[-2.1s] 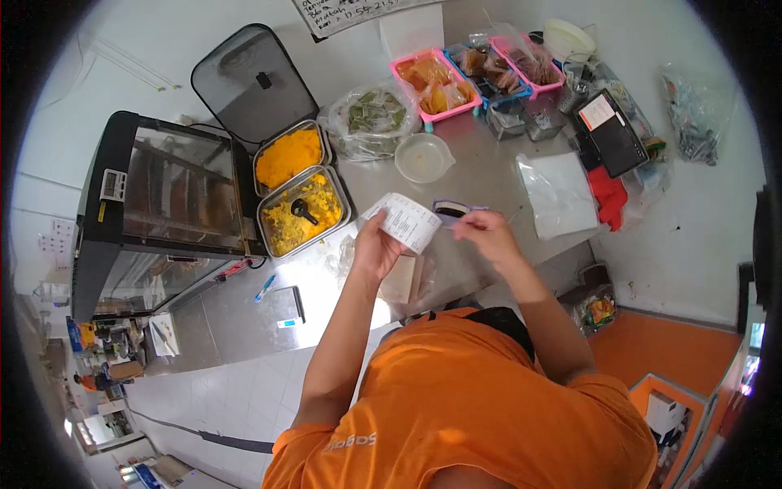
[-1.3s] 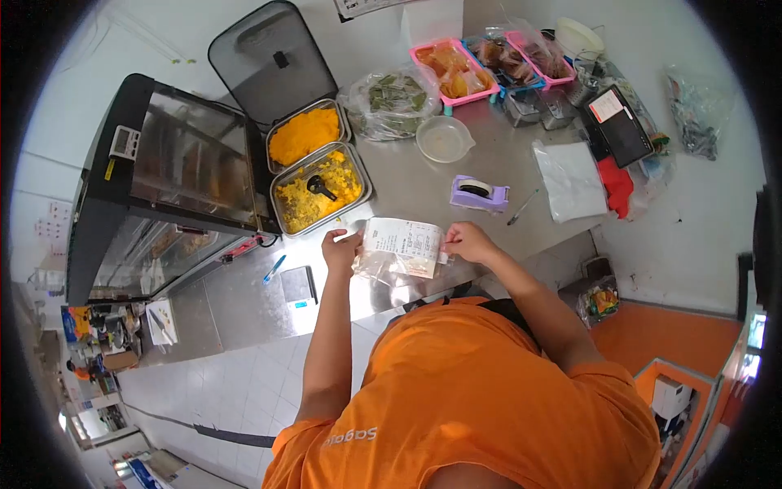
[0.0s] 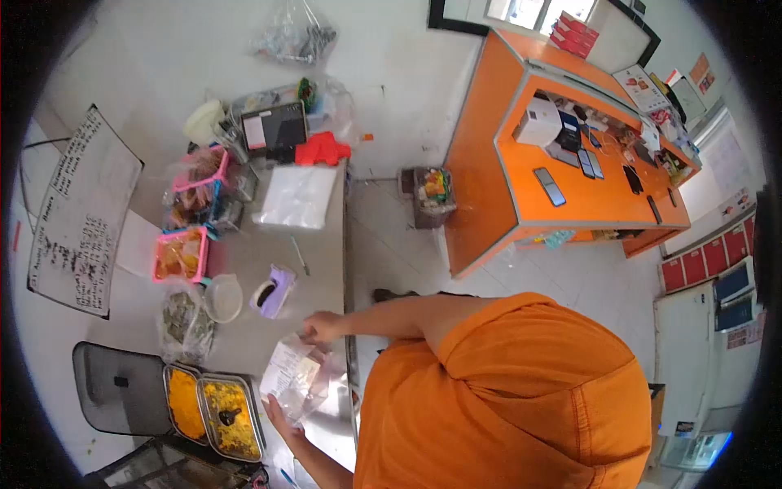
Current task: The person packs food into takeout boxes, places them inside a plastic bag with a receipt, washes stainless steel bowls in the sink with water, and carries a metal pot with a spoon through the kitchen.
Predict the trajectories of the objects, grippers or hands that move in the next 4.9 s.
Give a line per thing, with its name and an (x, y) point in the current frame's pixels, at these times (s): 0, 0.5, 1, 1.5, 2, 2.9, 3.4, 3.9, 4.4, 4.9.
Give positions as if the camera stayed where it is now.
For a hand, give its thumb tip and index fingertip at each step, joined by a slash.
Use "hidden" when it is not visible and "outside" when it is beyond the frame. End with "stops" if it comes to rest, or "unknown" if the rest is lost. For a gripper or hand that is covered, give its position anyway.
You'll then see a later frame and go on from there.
white paper receipt: (287, 367) (394, 256) (542, 171) (546, 177) (546, 177) hidden hidden hidden hidden hidden
clear plastic bag with takeout box: (301, 379) (400, 277) (531, 174) (538, 172) (538, 172) hidden hidden hidden hidden hidden
left hand: (269, 397)/(267, 391) (377, 288)/(360, 278) (479, 200)/(469, 194) (453, 211)/(446, 208) (388, 317)/(385, 319) unknown
right hand: (307, 347)/(312, 338) (413, 234)/(402, 244) (560, 179)/(551, 187) (561, 193)/(558, 180) (569, 165)/(571, 160) (265, 160)/(256, 141) (269, 171)/(259, 148) (360, 319)/(347, 323) (394, 431)/(383, 434) outside

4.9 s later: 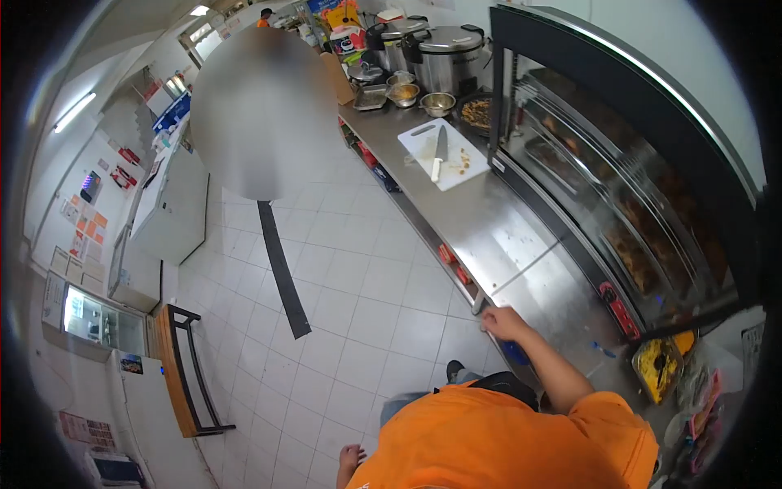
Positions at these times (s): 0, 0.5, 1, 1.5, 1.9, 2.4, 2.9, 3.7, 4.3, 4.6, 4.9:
steel bowl with orange sauce residue: (402, 93) (402, 93) (402, 93) (402, 93) (405, 100) (402, 105) (402, 74) (400, 100) (375, 86) (393, 93) (401, 105)
sauce-stained clear plastic glove: hidden hidden (402, 94) (402, 94) (400, 98) (397, 103) (395, 72) (392, 90) (396, 88) hidden hidden
left hand: (362, 443)/(359, 442) (335, 324)/(336, 327) (311, 134)/(312, 136) (380, 83)/(381, 84) (392, 94)/(391, 94) (389, 97)/(388, 97) (389, 70)/(391, 69) (389, 94)/(388, 92) (359, 79)/(359, 79) (381, 85)/(382, 85) (391, 82)/(389, 86)
right hand: (486, 323)/(486, 317) (389, 191)/(391, 190) (395, 132)/(394, 132) (405, 98)/(410, 99) (406, 102)/(410, 105) (404, 110)/(406, 114) (404, 69)/(403, 72) (395, 89)/(398, 88) (400, 86)/(402, 88) (407, 101)/(412, 104) (397, 108)/(397, 110)

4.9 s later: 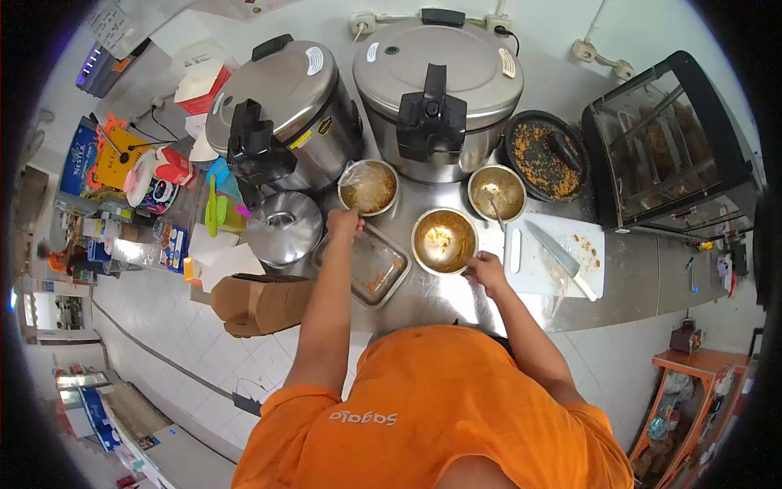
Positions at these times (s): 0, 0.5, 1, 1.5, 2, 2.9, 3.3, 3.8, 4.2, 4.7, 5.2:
steel bowl with orange sauce residue: (444, 241) (449, 227) (459, 264) hidden hidden hidden hidden hidden hidden hidden hidden
steel bowl with brown residue and plastic: (368, 187) (436, 267) hidden hidden hidden hidden hidden hidden hidden hidden hidden
steel bowl with food crumbs: (497, 193) (497, 193) (497, 194) (473, 254) (401, 355) (221, 435) (160, 418) (127, 392) (106, 368) (89, 342) (81, 319)
metal fork: (496, 213) (496, 213) (497, 214) (485, 275) (423, 365) (230, 443) (167, 428) (133, 402) (110, 377) (92, 350) (84, 326)
rectangular steel tray: (367, 262) (367, 262) (367, 262) (367, 262) (367, 262) (309, 376) (167, 363) (127, 354) (120, 315) (92, 286) (79, 266)
left hand: (358, 207)/(354, 214) (414, 258)/(412, 256) (434, 289)/(431, 289) (443, 283)/(436, 282) (390, 368)/(389, 360) (235, 439)/(232, 430) (170, 425)/(171, 419) (136, 399)/(138, 396) (113, 374)/(114, 372) (95, 348)/(96, 346) (86, 324)/(87, 323)
right hand: (466, 259)/(470, 261) (476, 248)/(476, 254) (509, 211)/(507, 216) (505, 270)/(505, 245) (431, 262)/(437, 248) (351, 387)/(351, 365) (186, 359)/(188, 342) (139, 346)/(139, 336) (132, 309)/(134, 298) (104, 283)/(106, 275) (91, 263)/(92, 259)

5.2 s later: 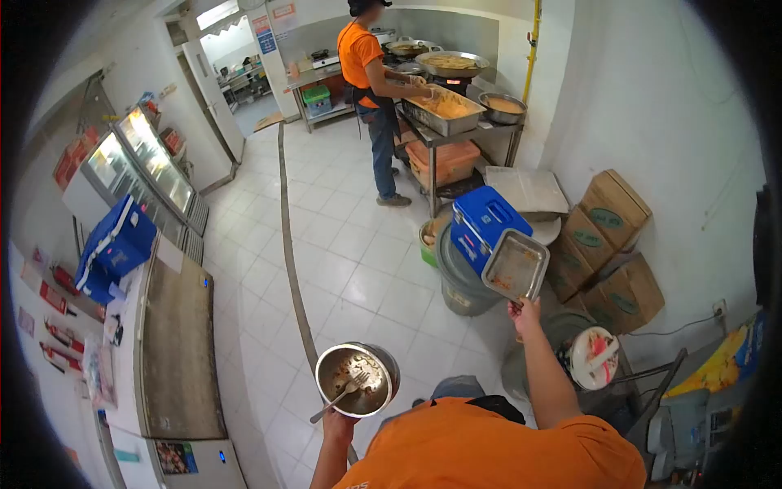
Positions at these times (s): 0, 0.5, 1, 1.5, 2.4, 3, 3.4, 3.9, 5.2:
steel bowl with food crumbs: (354, 380) (320, 222) (303, 153) (289, 116) (250, 89) (244, 87) (243, 81) (247, 75) (251, 59)
metal fork: (340, 397) (308, 229) (292, 156) (280, 119) (244, 91) (241, 87) (238, 81) (242, 76) (248, 59)
rectangular steel tray: (516, 265) (484, 190) (392, 99) hidden hidden hidden hidden hidden hidden
left hand: (351, 396)/(349, 387) (314, 223)/(315, 226) (296, 156)/(295, 156) (282, 120)/(282, 119) (246, 96)/(246, 97) (244, 90)/(243, 91) (239, 84)/(239, 84) (243, 79)/(243, 79) (244, 68)/(244, 69)
right hand: (523, 297)/(528, 293) (504, 228)/(519, 232) (330, 120)/(332, 118) (296, 94)/(299, 93) (255, 83)/(256, 83) (248, 80)/(250, 81) (247, 77)/(248, 77) (250, 72)/(250, 73) (254, 57)/(254, 58)

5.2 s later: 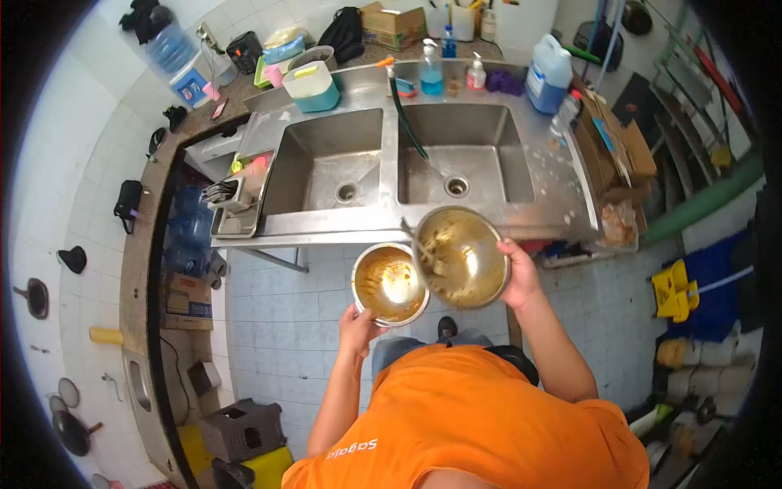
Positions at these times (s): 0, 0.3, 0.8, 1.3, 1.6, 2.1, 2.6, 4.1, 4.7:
steel bowl with orange sauce residue: (390, 284) (362, 222) (367, 195) (366, 174) (356, 182) (353, 186) (353, 186) (381, 216) (382, 219)
steel bowl with food crumbs: (462, 257) (455, 154) (435, 185) (433, 184) (433, 184) (433, 184) (433, 184) (435, 188) (437, 194)
metal fork: (420, 248) (426, 146) hidden hidden hidden hidden (423, 154) hidden (439, 185)
left hand: (373, 311)/(372, 303) (337, 239)/(337, 233) (341, 199)/(336, 197) (342, 186)/(335, 188) (336, 195)/(331, 197) (332, 195)/(327, 196) (331, 191)/(329, 188) (370, 222)/(368, 217) (374, 223)/(371, 220)
right hand: (499, 243)/(491, 243) (478, 165)/(477, 168) (449, 194)/(452, 199) (371, 64)/(385, 70) (376, 63)/(386, 71) (392, 72)/(399, 74) (433, 124)/(434, 128) (432, 181)/(432, 183) (447, 210)/(445, 217)

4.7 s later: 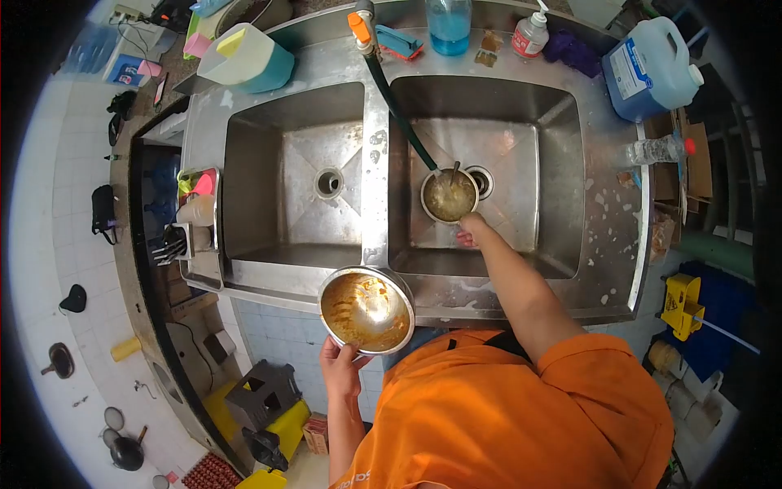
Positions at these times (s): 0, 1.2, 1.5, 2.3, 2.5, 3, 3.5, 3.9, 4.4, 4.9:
steel bowl with orange sauce residue: (367, 311) (367, 313) (366, 305) (490, 222) (516, 219) (485, 198) (454, 186) stops
steel bowl with reddish sauce residue: hidden hidden hidden hidden hidden (526, 194) (513, 196) (510, 196) (518, 201) (501, 224)
steel bowl with food crumbs: (450, 196) (448, 196) (447, 169) (448, 137) stops
metal fork: (453, 175) (450, 175) (452, 165) (456, 135) (457, 127) stops
sauce-stained clear plastic glove: hidden hidden hidden hidden hidden hidden (510, 196) (510, 196) (528, 188) (491, 234)
left hand: (354, 342)/(350, 336) (357, 344)/(353, 334) (360, 338)/(354, 327) (469, 221)/(463, 221) (494, 215)/(487, 215) (476, 199)/(465, 191) (446, 186)/(437, 176) (487, 192)/(484, 186) (505, 186)/(503, 180) (480, 214)/(481, 203)
right hand: (461, 221)/(458, 227) (459, 213)/(453, 217) (441, 191)/(435, 191) (509, 205)/(517, 200) (543, 202)/(543, 198) (511, 195)/(518, 191) (526, 194)/(527, 187) (522, 188)/(527, 186) (549, 184)/(551, 183) (506, 229)/(505, 224)

